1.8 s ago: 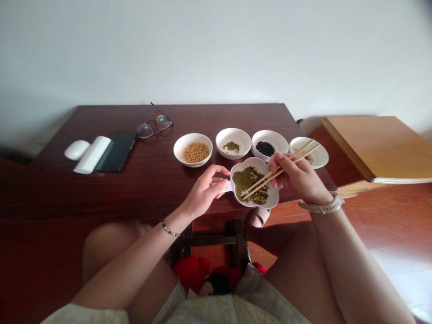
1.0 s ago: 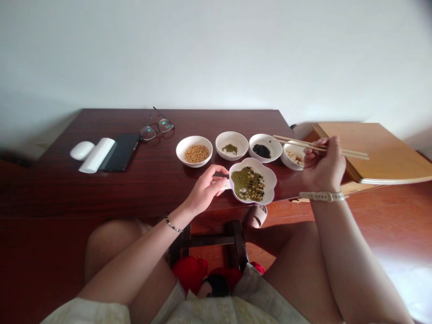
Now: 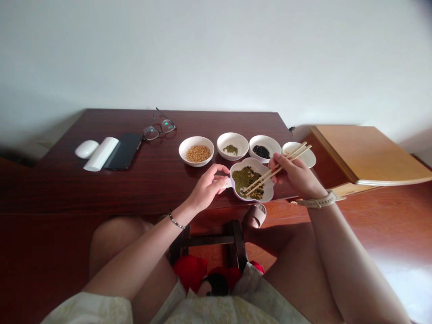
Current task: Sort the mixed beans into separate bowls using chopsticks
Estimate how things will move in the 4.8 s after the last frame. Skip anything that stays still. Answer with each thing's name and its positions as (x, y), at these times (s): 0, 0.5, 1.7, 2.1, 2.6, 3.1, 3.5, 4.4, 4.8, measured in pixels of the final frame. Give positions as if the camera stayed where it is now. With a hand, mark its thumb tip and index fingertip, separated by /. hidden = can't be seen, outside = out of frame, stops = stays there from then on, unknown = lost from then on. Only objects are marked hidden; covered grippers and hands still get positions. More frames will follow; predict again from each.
flower-shaped handled bowl of mixed beans: (252, 181) (252, 181) (252, 181) (252, 181) (252, 182) (252, 181) (253, 181) (242, 184) (227, 190)
pair of wooden chopsticks: (277, 168) (276, 169) (278, 168) (276, 170) (276, 170) (275, 169) (298, 156) (305, 152) (295, 152)
left hand: (228, 179)/(229, 176) (229, 179)/(229, 176) (229, 179)/(229, 175) (229, 179)/(229, 175) (229, 179)/(229, 175) (229, 179)/(229, 176) (229, 179)/(229, 175) (212, 187)/(210, 181) (195, 198)/(193, 191)
right hand: (274, 153)/(271, 169) (273, 153)/(271, 170) (278, 152)/(275, 168) (272, 155)/(270, 171) (272, 154)/(270, 171) (273, 153)/(272, 169) (307, 137)/(302, 152) (317, 139)/(306, 149) (310, 135)/(298, 149)

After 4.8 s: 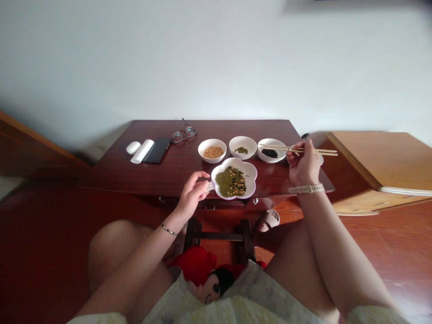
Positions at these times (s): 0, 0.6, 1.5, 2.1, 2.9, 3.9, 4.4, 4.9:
flower-shaped handled bowl of mixed beans: (234, 179) (223, 177) (220, 175) (221, 178) stops
pair of wooden chopsticks: (298, 149) (278, 146) (257, 152) (254, 156) stops
left hand: (208, 182)/(207, 179) (198, 182)/(198, 178) (196, 175)/(198, 174) (198, 179)/(197, 178) stops
right hand: (310, 134)/(300, 147) (289, 131)/(279, 145) (258, 138)/(252, 154) (251, 144)/(249, 160) (252, 146)/(249, 161) (255, 145)/(252, 160) (253, 147)/(249, 161) (251, 146)/(248, 160)

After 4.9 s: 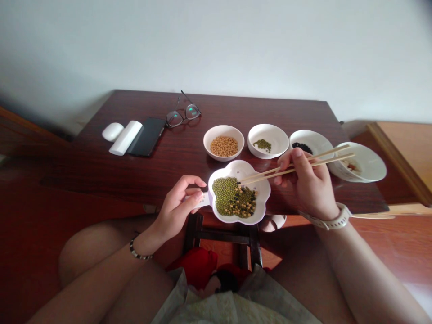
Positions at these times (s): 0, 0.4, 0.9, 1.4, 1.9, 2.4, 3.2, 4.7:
flower-shaped handled bowl of mixed beans: (239, 193) (239, 192) (239, 193) (239, 193) (238, 194) (247, 194) (279, 192) (284, 188)
pair of wooden chopsticks: (296, 167) (302, 165) (299, 167) (302, 167) (297, 167) (333, 161) (409, 160) (361, 172)
left hand: (203, 193)/(202, 190) (202, 193)/(202, 189) (202, 194)/(202, 190) (202, 194)/(202, 190) (201, 194)/(201, 190) (210, 192)/(210, 188) (243, 186)/(241, 183) (249, 183)/(247, 179)
right hand: (296, 149)/(283, 169) (302, 147)/(289, 170) (298, 148)/(286, 170) (300, 149)/(287, 171) (295, 150)/(284, 172) (349, 136)/(332, 161) outside/(400, 156) (365, 153)/(343, 173)

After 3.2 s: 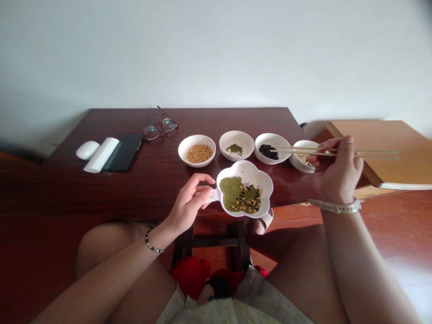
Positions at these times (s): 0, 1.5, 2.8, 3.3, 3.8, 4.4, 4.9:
pair of wooden chopsticks: (334, 152) (304, 165) (311, 164) (312, 166) (312, 166) (309, 166) (307, 167)
left hand: (212, 189)/(212, 187) (219, 185)/(219, 182) stops
right hand: (346, 135)/(328, 150) (303, 150)/(294, 168) (314, 146)/(302, 165) (310, 148)/(299, 169) (307, 149)/(298, 168) (304, 150)/(296, 169) (302, 151)/(292, 169)

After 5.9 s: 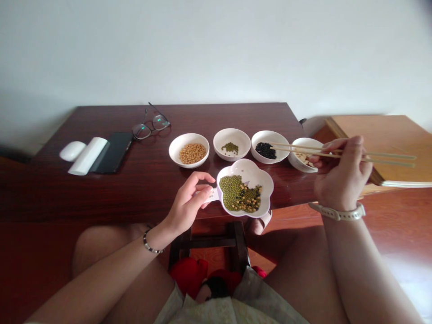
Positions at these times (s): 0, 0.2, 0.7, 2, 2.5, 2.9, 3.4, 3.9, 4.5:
flower-shaped handled bowl of mixed beans: (245, 188) (245, 187) (244, 188) (244, 188) (244, 187) (242, 188) (234, 192) (219, 200) (205, 206)
pair of wooden chopsticks: (342, 154) (329, 159) (302, 166) (332, 153) (327, 159) (323, 158) (295, 160) (284, 164) (268, 173)
left hand: (212, 188)/(213, 185) (213, 189)/(213, 185) (212, 188)/(212, 185) (212, 187)/(212, 184) (212, 186)/(212, 184) (212, 187)/(213, 185) (206, 191)/(206, 188) (188, 202)/(189, 198) (174, 209)/(176, 204)
right hand: (359, 136)/(332, 152) (337, 138)/(317, 158) (300, 148)/(290, 168) (349, 135)/(332, 151) (339, 137)/(322, 158) (321, 140)/(305, 159) (294, 145)/(283, 159) (285, 149)/(274, 162) (270, 159)/(264, 170)

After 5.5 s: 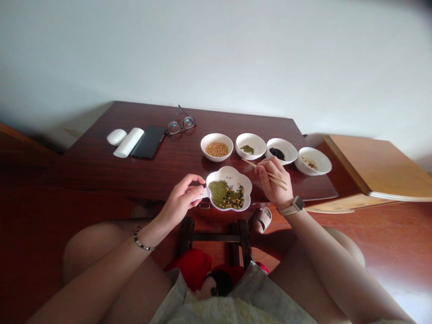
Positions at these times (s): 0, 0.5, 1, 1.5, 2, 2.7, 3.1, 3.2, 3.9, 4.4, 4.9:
flower-shaped handled bowl of mixed beans: (229, 189) (229, 189) (229, 189) (228, 189) (229, 189) (232, 187) (243, 183) (245, 183) (258, 177) stops
pair of wooden chopsticks: (265, 174) (260, 178) (280, 177) (281, 172) (278, 173) (313, 162) (334, 160) (336, 160) (306, 170) stops
left hand: (204, 188)/(204, 186) (205, 187)/(205, 186) (204, 188)/(204, 186) (204, 189)/(204, 187) (204, 188)/(204, 187) (209, 186)/(208, 185) (221, 181)/(219, 180) (223, 180)/(221, 180) (233, 176)/(229, 175) stops
right hand: (261, 168)/(255, 174) (254, 176)/(250, 178) (279, 169)/(271, 176) (283, 162)/(279, 170) (280, 164)/(277, 171) (317, 155)/(313, 160) (338, 152)/(333, 156) (340, 151)/(334, 157) (314, 154)/(299, 168) stops

